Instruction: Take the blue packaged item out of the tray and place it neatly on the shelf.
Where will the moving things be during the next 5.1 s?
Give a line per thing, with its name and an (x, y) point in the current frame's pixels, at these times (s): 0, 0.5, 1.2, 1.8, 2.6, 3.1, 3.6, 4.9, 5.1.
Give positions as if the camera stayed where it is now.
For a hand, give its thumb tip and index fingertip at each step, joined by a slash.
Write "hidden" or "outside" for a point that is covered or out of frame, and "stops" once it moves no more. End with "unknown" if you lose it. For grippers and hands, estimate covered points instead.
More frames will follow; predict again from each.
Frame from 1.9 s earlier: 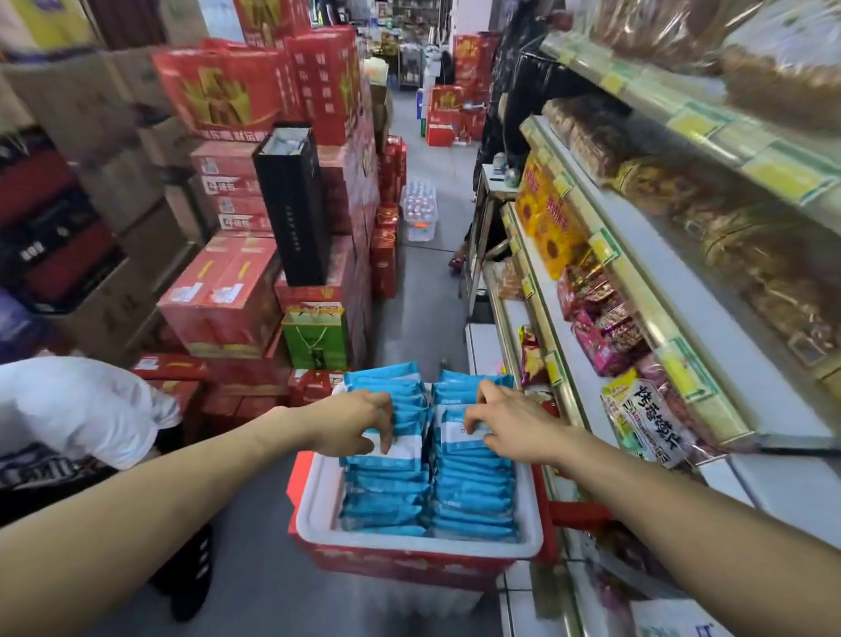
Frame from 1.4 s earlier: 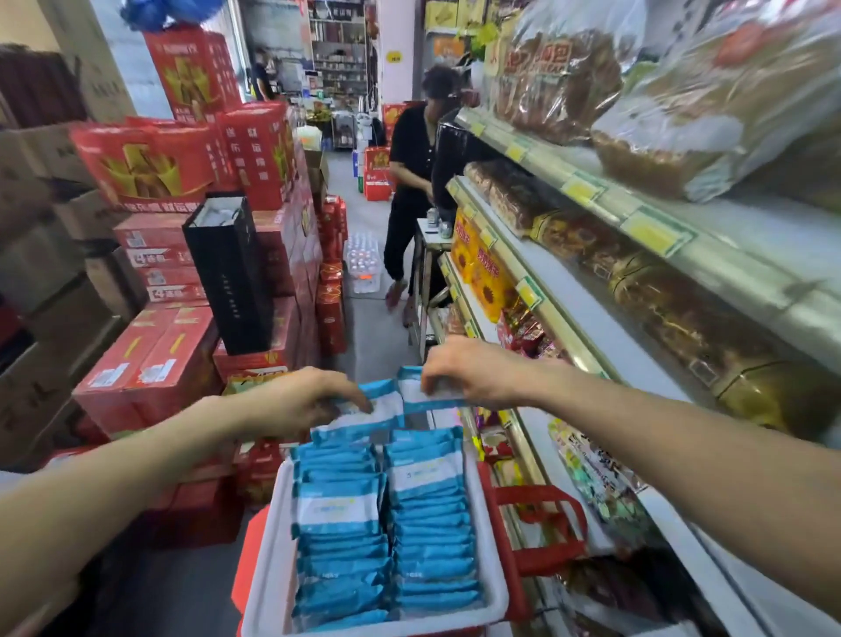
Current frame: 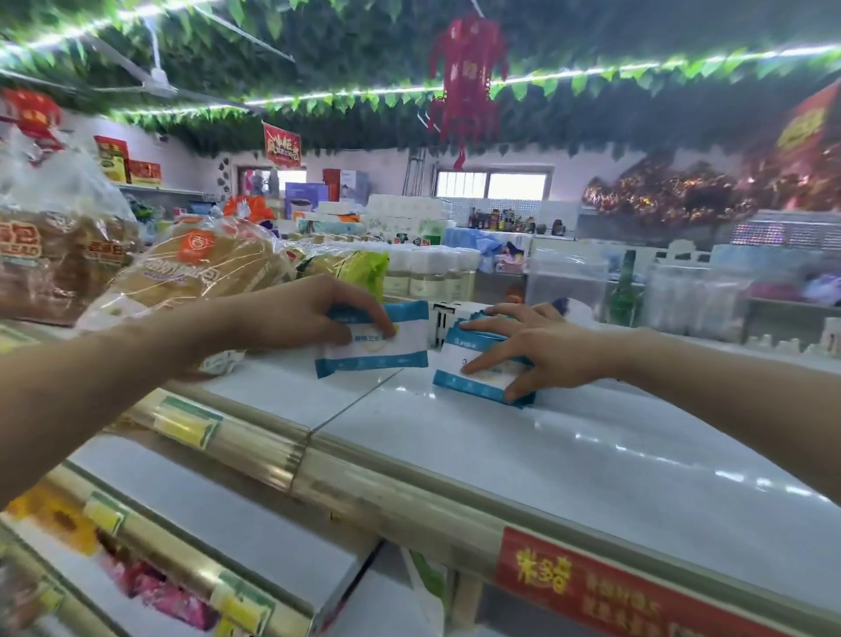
blue and white wipes packet: (374, 339) (459, 376) (488, 379) (488, 379) (488, 379) (488, 379) (488, 379) hidden hidden
blue and white wipes packet: (484, 368) (522, 382) hidden hidden hidden hidden hidden hidden hidden
blue and white wipes packet: outside outside outside outside outside outside (64, 411) (439, 377) (477, 379)
blue and white wipes packet: outside outside outside outside outside outside (242, 343) (513, 382) hidden
left hand: (358, 336)/(398, 332) (436, 367)/(472, 360) (412, 354)/(437, 343) outside outside outside (68, 401)/(123, 377) (424, 369)/(461, 368) (460, 371)/(496, 372)
right hand: (502, 396)/(463, 369) (546, 352)/(518, 313) (473, 330)/(448, 308) outside outside outside (282, 341)/(240, 335) (530, 381)/(503, 341) (575, 357)/(550, 316)

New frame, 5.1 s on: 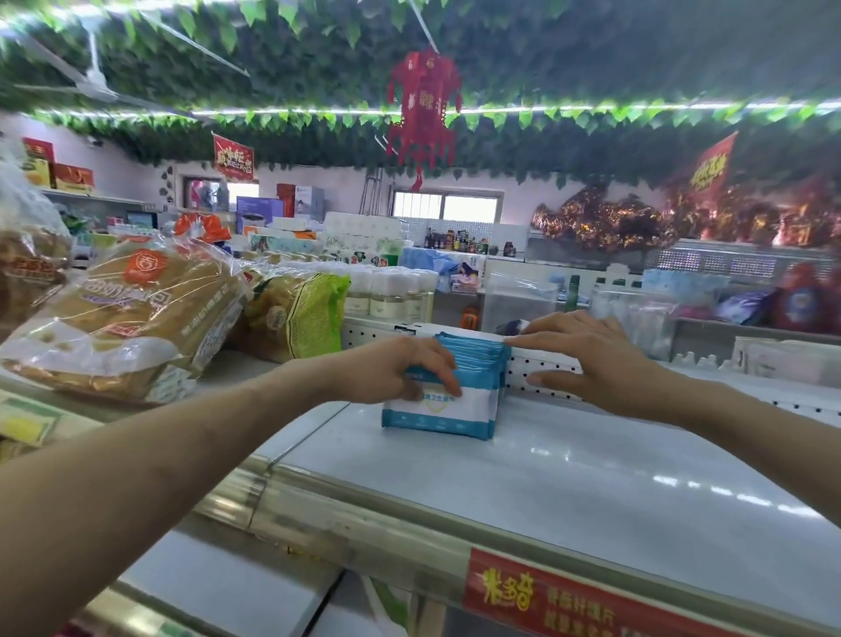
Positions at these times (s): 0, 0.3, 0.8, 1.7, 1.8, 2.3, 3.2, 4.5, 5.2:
blue and white wipes packet: hidden hidden hidden hidden hidden hidden (423, 329) (558, 356) (560, 376)
blue and white wipes packet: hidden hidden hidden outside outside outside (549, 338) (558, 385) hidden
left hand: (423, 393)/(457, 394) (434, 393)/(465, 397) (166, 408)/(206, 383) unknown
right hand: (530, 378)/(507, 339) (541, 358)/(518, 325) (234, 418)/(214, 389) outside outside outside (560, 339)/(537, 330) (658, 341)/(628, 318) (627, 344)/(596, 333)

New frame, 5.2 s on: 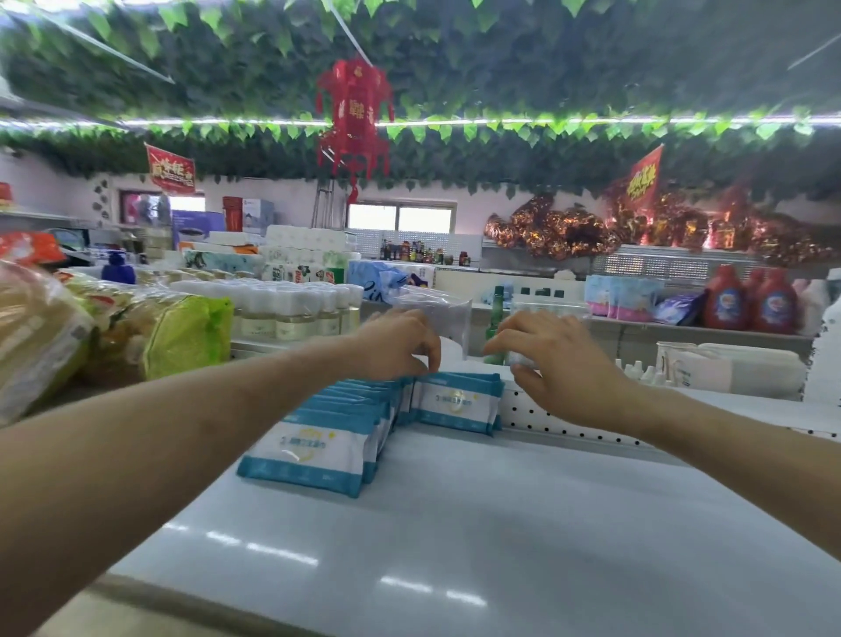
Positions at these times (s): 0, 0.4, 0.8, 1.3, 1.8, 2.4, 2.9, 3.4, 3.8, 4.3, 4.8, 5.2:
blue and white wipes packet: hidden hidden hidden hidden hidden hidden (214, 378) (366, 347) (447, 378) (454, 408) (402, 463) (402, 463)
blue and white wipes packet: hidden hidden hidden hidden hidden outside (438, 402) (441, 407) (448, 419) hidden hidden hidden
left hand: (424, 370)/(435, 369) (52, 408)/(71, 399) unknown
right hand: (517, 364)/(486, 354) (179, 377)/(151, 369) outside unknown

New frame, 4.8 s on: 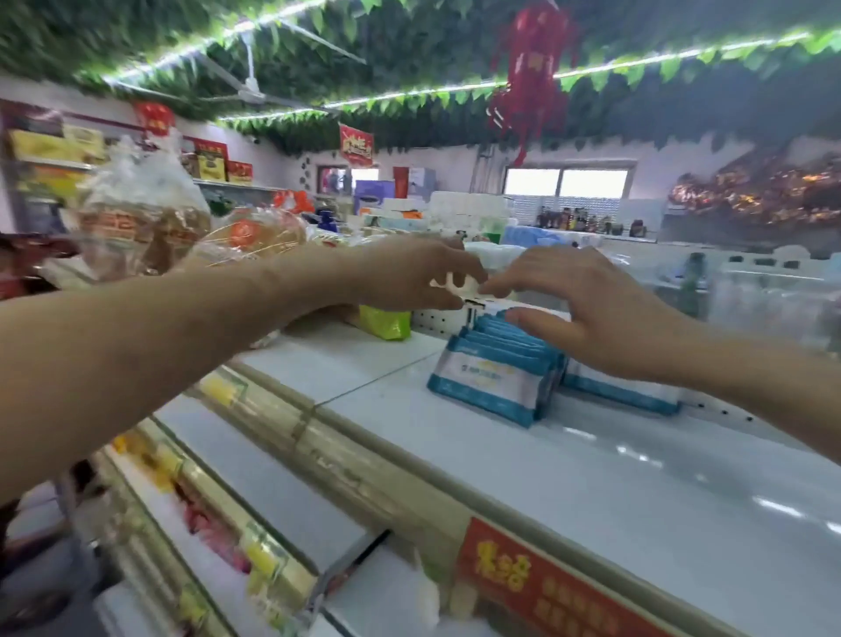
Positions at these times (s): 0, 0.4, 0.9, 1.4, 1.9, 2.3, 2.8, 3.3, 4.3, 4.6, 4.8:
blue and white wipes packet: hidden outside outside outside outside outside (104, 455) (487, 298) (618, 389) hidden hidden
blue and white wipes packet: hidden hidden hidden hidden outside outside outside (324, 294) (631, 343) (626, 378) (619, 376)
left hand: (460, 303)/(480, 285) outside/(23, 450) outside outside outside outside outside (338, 301)/(362, 272) (608, 340)/(645, 339) (603, 369)/(633, 373) (598, 368)/(620, 375)
right hand: (508, 310)/(485, 292) (87, 538)/(65, 530) outside outside outside outside (140, 438)/(34, 447) (514, 297)/(467, 279) (728, 339)/(703, 301) (815, 332)/(779, 296) (802, 318)/(769, 281)

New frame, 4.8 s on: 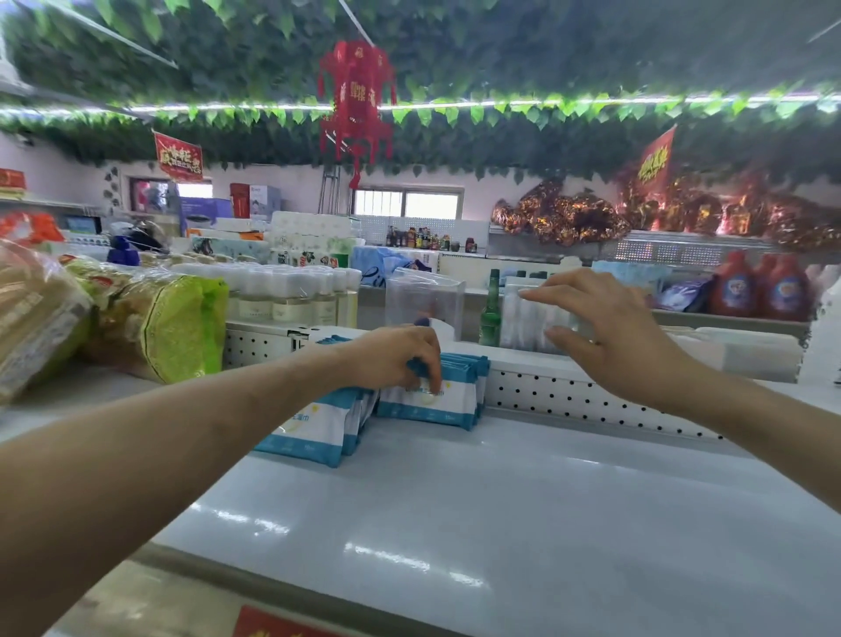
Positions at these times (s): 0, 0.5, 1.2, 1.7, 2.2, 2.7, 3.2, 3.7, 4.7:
left hand: (419, 385)/(437, 388) (304, 345)/(324, 340) unknown
right hand: (551, 325)/(528, 295) (369, 326)/(348, 303) unknown

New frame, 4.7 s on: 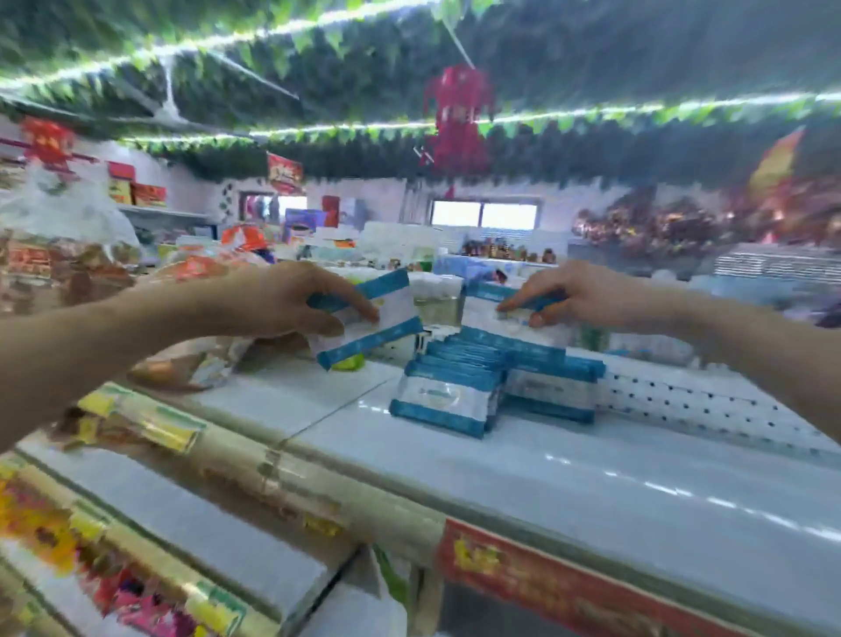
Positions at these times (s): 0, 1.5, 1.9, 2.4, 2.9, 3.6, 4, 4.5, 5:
blue and white wipes packet: (365, 319) (574, 391) hidden hidden hidden hidden hidden hidden (541, 406)
blue and white wipes packet: outside outside outside outside outside outside outside outside (342, 339)
blue and white wipes packet: hidden hidden hidden hidden hidden outside outside outside (211, 380)
left hand: (349, 325)/(383, 314) (539, 376)/(578, 376) (305, 369)/(325, 340) outside unknown
right hand: (537, 328)/(508, 313) (648, 342)/(623, 313) (349, 367)/(335, 346) outside outside outside outside outside (373, 353)/(333, 332)

